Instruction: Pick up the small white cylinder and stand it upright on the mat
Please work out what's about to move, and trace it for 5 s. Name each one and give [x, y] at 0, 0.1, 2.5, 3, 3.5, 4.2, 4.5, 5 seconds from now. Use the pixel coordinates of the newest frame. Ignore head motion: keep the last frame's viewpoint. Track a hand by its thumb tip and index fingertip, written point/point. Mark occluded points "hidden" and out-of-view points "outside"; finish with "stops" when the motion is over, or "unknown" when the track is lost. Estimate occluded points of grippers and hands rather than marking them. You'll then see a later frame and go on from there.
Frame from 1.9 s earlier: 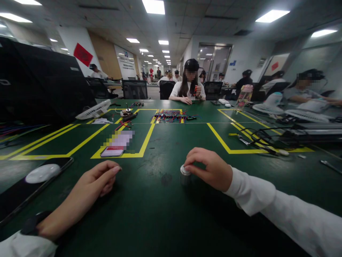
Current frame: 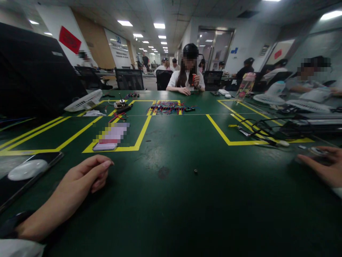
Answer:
small white cylinder: [309, 156] [312, 157] [312, 157] [312, 157] [249, 160] [178, 164] stops
small dark metal nut: [196, 171] [196, 171] hidden hidden hidden [177, 159] [177, 158] [186, 152]
right hand: [300, 156]/[314, 150] [293, 154]/[311, 142] unknown

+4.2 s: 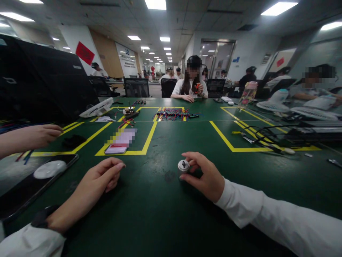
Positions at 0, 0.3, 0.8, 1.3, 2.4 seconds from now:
small dark metal nut: [183, 163] [183, 162] [192, 157] [196, 176] [196, 176]
right hand: [184, 179]/[184, 156] [185, 165]/[183, 157] [195, 159]/[193, 160] [198, 170]/[195, 159] unknown

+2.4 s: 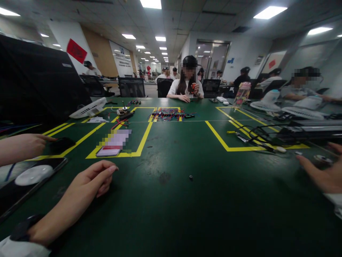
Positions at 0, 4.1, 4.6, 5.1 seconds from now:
small white cylinder: [317, 163] [317, 163] [283, 156] [266, 152]
left hand: [115, 168]/[116, 170] [114, 169]/[116, 171] [114, 168]/[114, 170] [111, 164]/[109, 169]

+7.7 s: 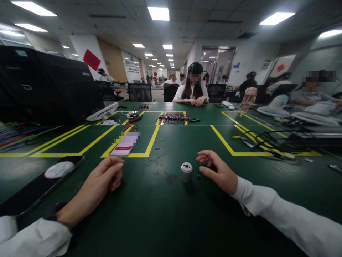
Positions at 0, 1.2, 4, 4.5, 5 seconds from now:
small white cylinder: [186, 172] [186, 172] [186, 172] [211, 164] [233, 156]
right hand: [199, 170]/[198, 156] [300, 161]/[312, 146] unknown

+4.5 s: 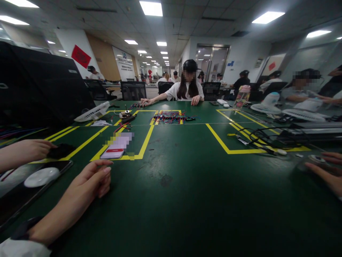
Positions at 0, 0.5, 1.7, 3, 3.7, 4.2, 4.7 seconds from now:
small white cylinder: [271, 159] [230, 155] [186, 171] [185, 174] [241, 145] [270, 153] [313, 164]
left hand: [113, 168]/[113, 165] [119, 170]/[116, 162] [185, 185]/[188, 160] [114, 156]/[117, 162] [129, 164]/[133, 163] [130, 163]/[133, 160] [131, 163]/[134, 158]

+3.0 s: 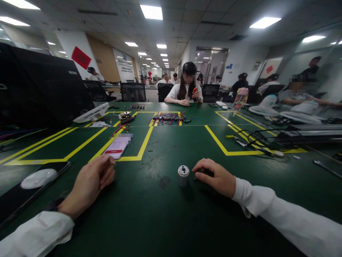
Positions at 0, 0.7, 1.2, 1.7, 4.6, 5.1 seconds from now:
small white cylinder: [183, 176] [239, 147] [267, 155] [308, 166] stops
left hand: [113, 157]/[116, 163] [128, 166]/[132, 164] [129, 164]/[132, 161] stops
right hand: [198, 173]/[195, 172] [235, 151]/[241, 142] unknown

